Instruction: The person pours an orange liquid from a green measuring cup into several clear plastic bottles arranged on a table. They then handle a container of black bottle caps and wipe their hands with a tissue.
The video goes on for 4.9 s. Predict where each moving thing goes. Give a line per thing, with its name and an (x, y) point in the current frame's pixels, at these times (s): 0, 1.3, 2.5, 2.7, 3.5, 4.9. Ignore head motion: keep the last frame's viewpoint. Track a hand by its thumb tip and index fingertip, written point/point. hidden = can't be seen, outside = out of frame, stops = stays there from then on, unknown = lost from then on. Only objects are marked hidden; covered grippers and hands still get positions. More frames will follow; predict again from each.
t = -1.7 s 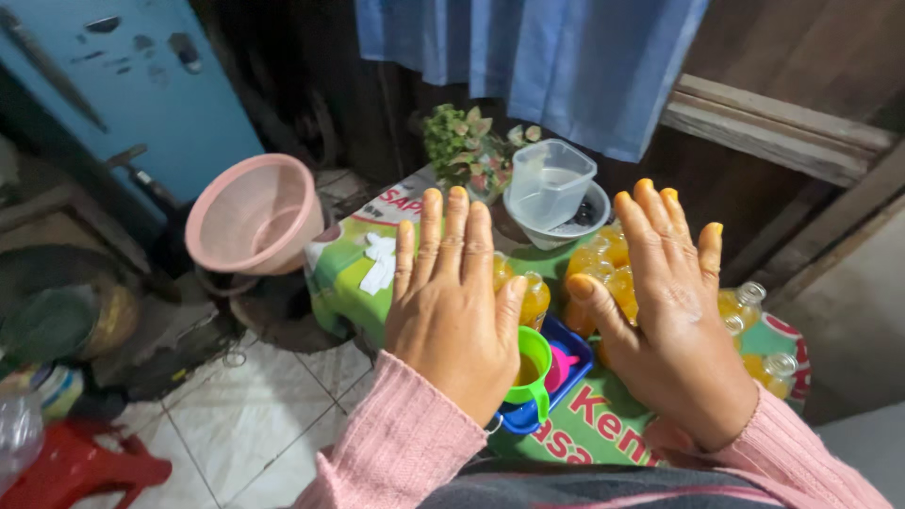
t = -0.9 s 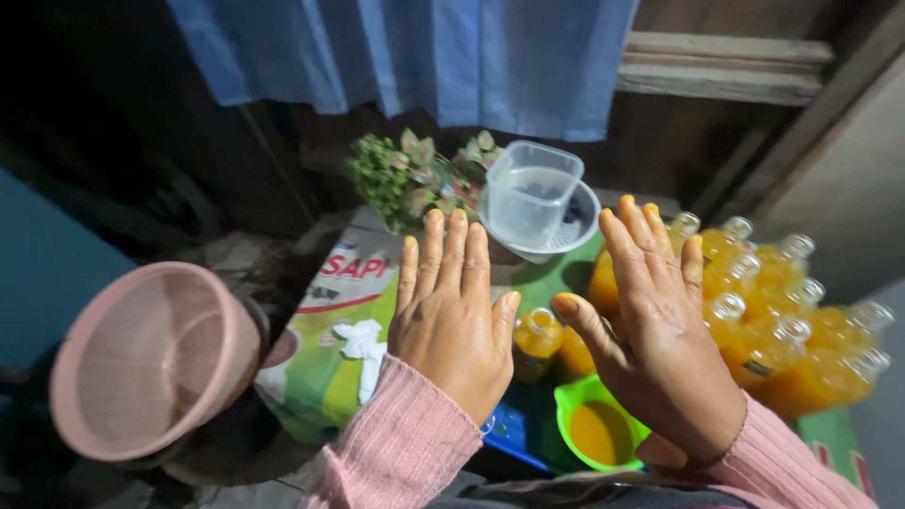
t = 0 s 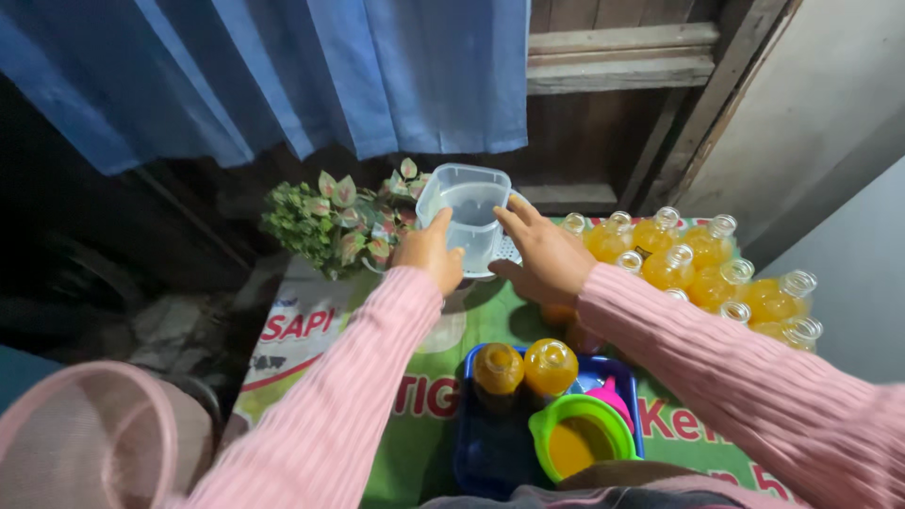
clear plastic container: (465, 215) (475, 160) (467, 215) (467, 229) (445, 225) (445, 225)
metal colander with black bottle caps: (477, 249) (457, 224) (335, 307) (340, 315) (555, 307) (718, 467)
left hand: (459, 252)/(445, 209) (448, 256)/(439, 255) (270, 366)/(274, 343) (273, 372)/(276, 345) (450, 330)/(455, 329) (698, 478)/(683, 444)
right hand: (497, 271)/(501, 209) (524, 169)/(531, 169) (485, 227)/(493, 224) (476, 246)/(492, 223) (657, 333)/(647, 325) outside

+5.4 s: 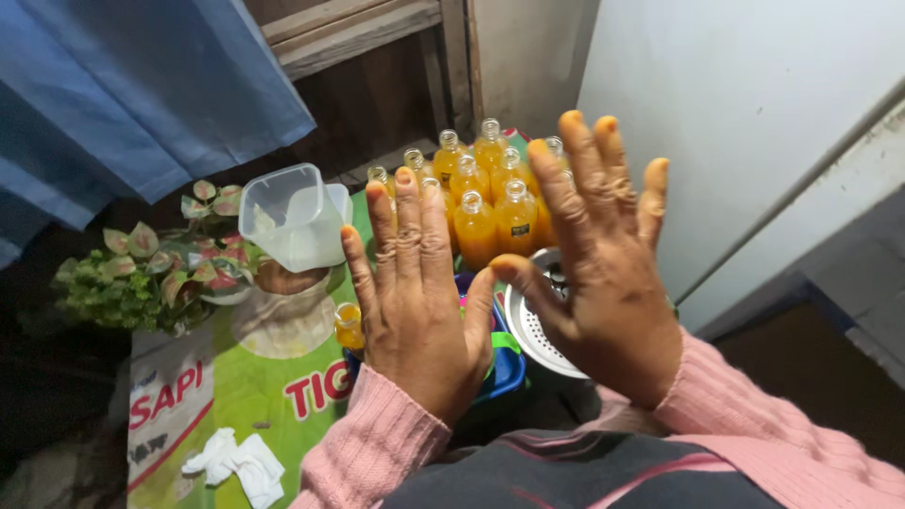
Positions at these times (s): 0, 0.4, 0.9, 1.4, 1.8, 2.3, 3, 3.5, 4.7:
left hand: (490, 278)/(425, 196) (448, 312)/(405, 215) (400, 356)/(381, 255) (379, 364)/(348, 269) (361, 341)/(307, 255) (371, 317)/(292, 247) (424, 384)/(326, 331) (328, 380)/(226, 326) (218, 377)/(69, 332)
right hand: (499, 268)/(538, 152) (440, 304)/(491, 200) (382, 349)/(435, 267) (356, 369)/(397, 284) (349, 358)/(382, 266) (390, 329)/(402, 225) (432, 372)/(414, 258) (335, 380)/(318, 268) (265, 368)/(239, 252)

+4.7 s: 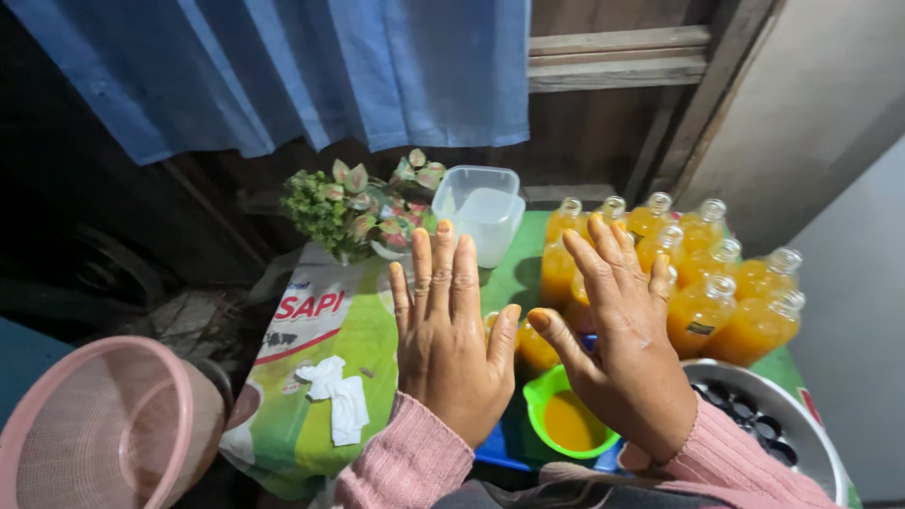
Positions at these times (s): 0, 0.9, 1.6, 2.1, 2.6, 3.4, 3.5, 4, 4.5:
green measuring cup: (571, 413) (571, 413) (571, 413) (571, 413) (571, 413) (571, 413) (571, 413) (571, 413) (571, 480)
left hand: (513, 310)/(460, 235) (700, 406)/(621, 327) (574, 370)/(542, 305) (554, 458)/(523, 393) (540, 492)/(510, 427) outside/(496, 469) outside/(500, 470) (519, 497)/(510, 463) outside/(507, 487)
right hand: (539, 321)/(573, 237) (713, 410)/(750, 302) (594, 360)/(639, 301) (571, 451)/(626, 403) (592, 503)/(646, 454) outside/(653, 488) outside/(648, 487) outside/(622, 488) (619, 507)/(623, 473)

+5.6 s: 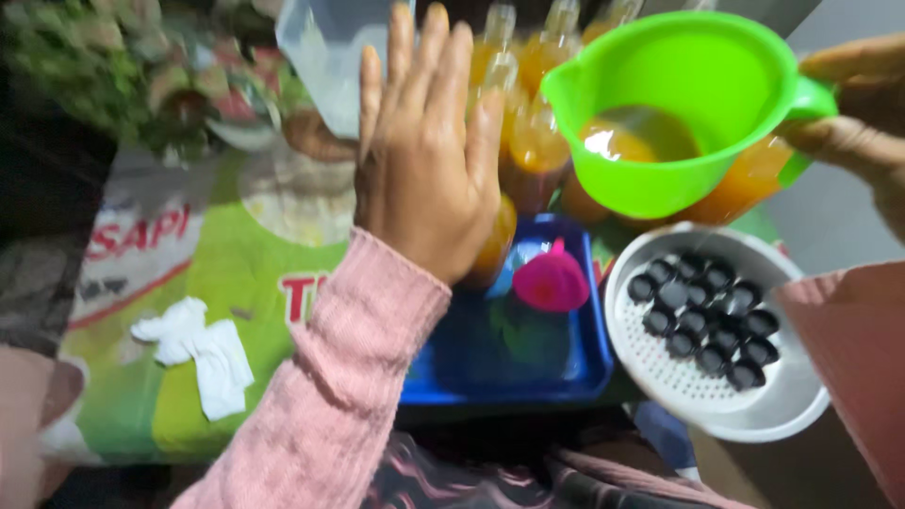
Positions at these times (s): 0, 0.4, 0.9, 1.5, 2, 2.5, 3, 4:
green measuring cup: (672, 110) outside outside outside outside outside outside outside
left hand: (494, 99)/(462, 21) outside outside outside outside outside outside outside
right hand: (800, 125)/(796, 77) outside outside outside outside outside outside outside

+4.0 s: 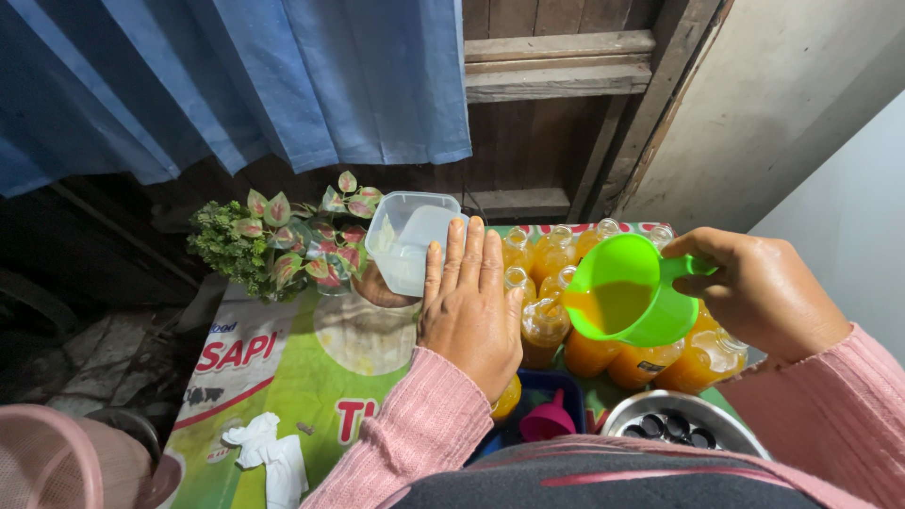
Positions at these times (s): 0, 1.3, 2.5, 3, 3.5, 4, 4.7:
green measuring cup: (628, 290) (701, 202) (782, 244) (646, 208) (593, 208) (583, 210) (583, 209)
left hand: (517, 293)/(488, 232) (502, 236)/(478, 183) (534, 247)/(512, 191) (505, 251)/(481, 199) (497, 252)/(474, 205) stops
right hand: (688, 283)/(668, 253) (776, 189)/(773, 162) (882, 241)/(884, 210) (710, 197)/(706, 171) (634, 194)/(627, 165) (613, 192)/(603, 172) (612, 193)/(603, 169)

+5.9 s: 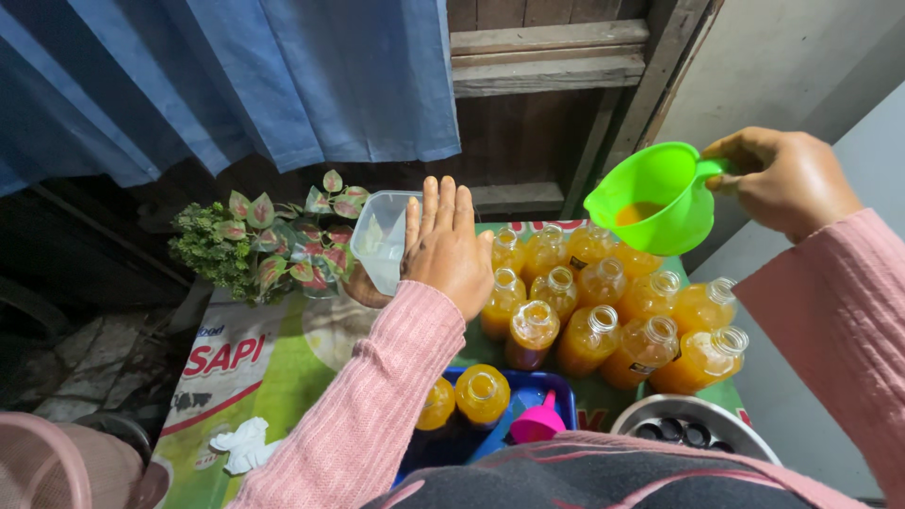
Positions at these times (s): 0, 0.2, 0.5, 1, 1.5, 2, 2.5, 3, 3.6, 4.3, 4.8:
green measuring cup: (653, 199) (639, 205) (619, 207) (611, 211) (614, 212) (613, 212) (682, 207) (764, 219) (686, 209) (656, 203) (658, 202)
left hand: (486, 237)/(458, 187) (487, 240)/(461, 190) (486, 242)/(460, 192) (489, 242)/(461, 195) (489, 243)/(463, 195) (490, 243)/(464, 195) (496, 239)/(471, 191) (501, 241)/(478, 190) (499, 241)/(477, 192) (500, 245)/(479, 198) (499, 245)/(478, 200)
right hand: (711, 184)/(709, 155) (692, 189)/(688, 163) (661, 191)/(654, 165) (645, 193)/(634, 168) (654, 198)/(633, 170) (648, 198)/(634, 170) (750, 190)/(750, 169) (840, 201)/(844, 181) (739, 191)/(738, 165) (687, 183)/(683, 156) (685, 184)/(678, 157)

